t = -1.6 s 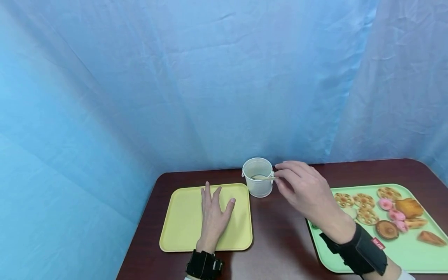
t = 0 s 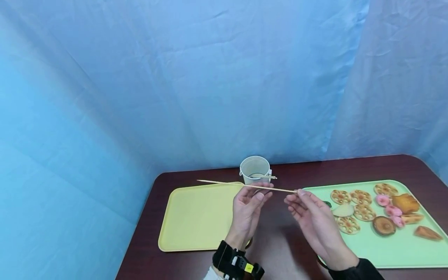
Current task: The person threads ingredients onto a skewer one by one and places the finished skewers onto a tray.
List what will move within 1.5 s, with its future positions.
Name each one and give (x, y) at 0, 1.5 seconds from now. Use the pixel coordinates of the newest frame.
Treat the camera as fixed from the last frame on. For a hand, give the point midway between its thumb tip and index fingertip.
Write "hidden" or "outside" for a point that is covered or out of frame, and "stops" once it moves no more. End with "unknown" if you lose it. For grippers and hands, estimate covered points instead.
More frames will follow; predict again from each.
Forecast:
wooden skewer: (249, 186) (269, 208)
left hand: (263, 188) (259, 212)
right hand: (298, 192) (325, 206)

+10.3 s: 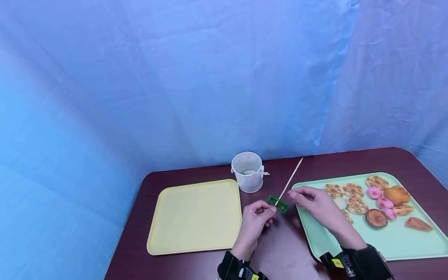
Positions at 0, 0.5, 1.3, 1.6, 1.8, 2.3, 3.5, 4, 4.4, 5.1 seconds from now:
wooden skewer: (285, 190) (280, 189) (277, 189) (276, 190) (276, 190) (274, 190) (283, 199) (284, 199) (284, 200) hidden
green pepper piece: (277, 204) (274, 203) (271, 203) (270, 205) (269, 205) (267, 205) (273, 214) (273, 213) (273, 215) hidden
yellow pepper piece: (309, 206) (309, 206) (311, 205) (308, 206) (309, 211) (310, 204) (311, 172) (311, 171) (308, 173) (305, 174)
left hand: (277, 210) (273, 210) (270, 210) (269, 212) (269, 212) (267, 211) (270, 218) stops
right hand: (290, 193) (309, 191) (311, 206) (312, 205) (313, 210) (315, 206) (316, 172) (315, 171) (312, 171) (308, 171)

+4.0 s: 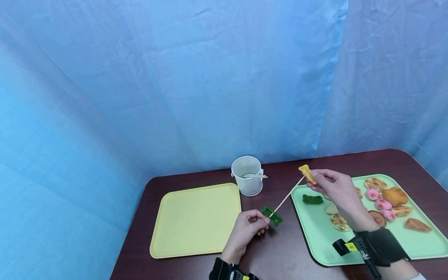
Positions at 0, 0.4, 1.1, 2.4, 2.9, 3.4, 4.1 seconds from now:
yellow pepper piece: (308, 173) (305, 175) (302, 176) (295, 183) (281, 196) (279, 200) (280, 203)
right hand: (313, 173) (310, 173) (306, 173) (300, 178) (286, 192) (283, 196) (300, 188)

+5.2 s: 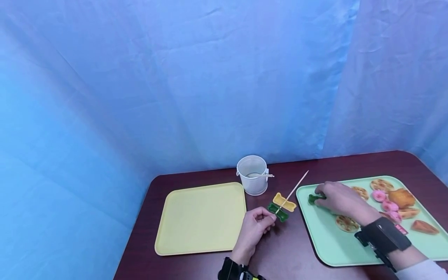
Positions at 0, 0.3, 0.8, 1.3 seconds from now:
green pepper piece: (316, 199) (315, 203) (316, 195) (317, 185)
right hand: (315, 199) (317, 203) (318, 196) (319, 182)

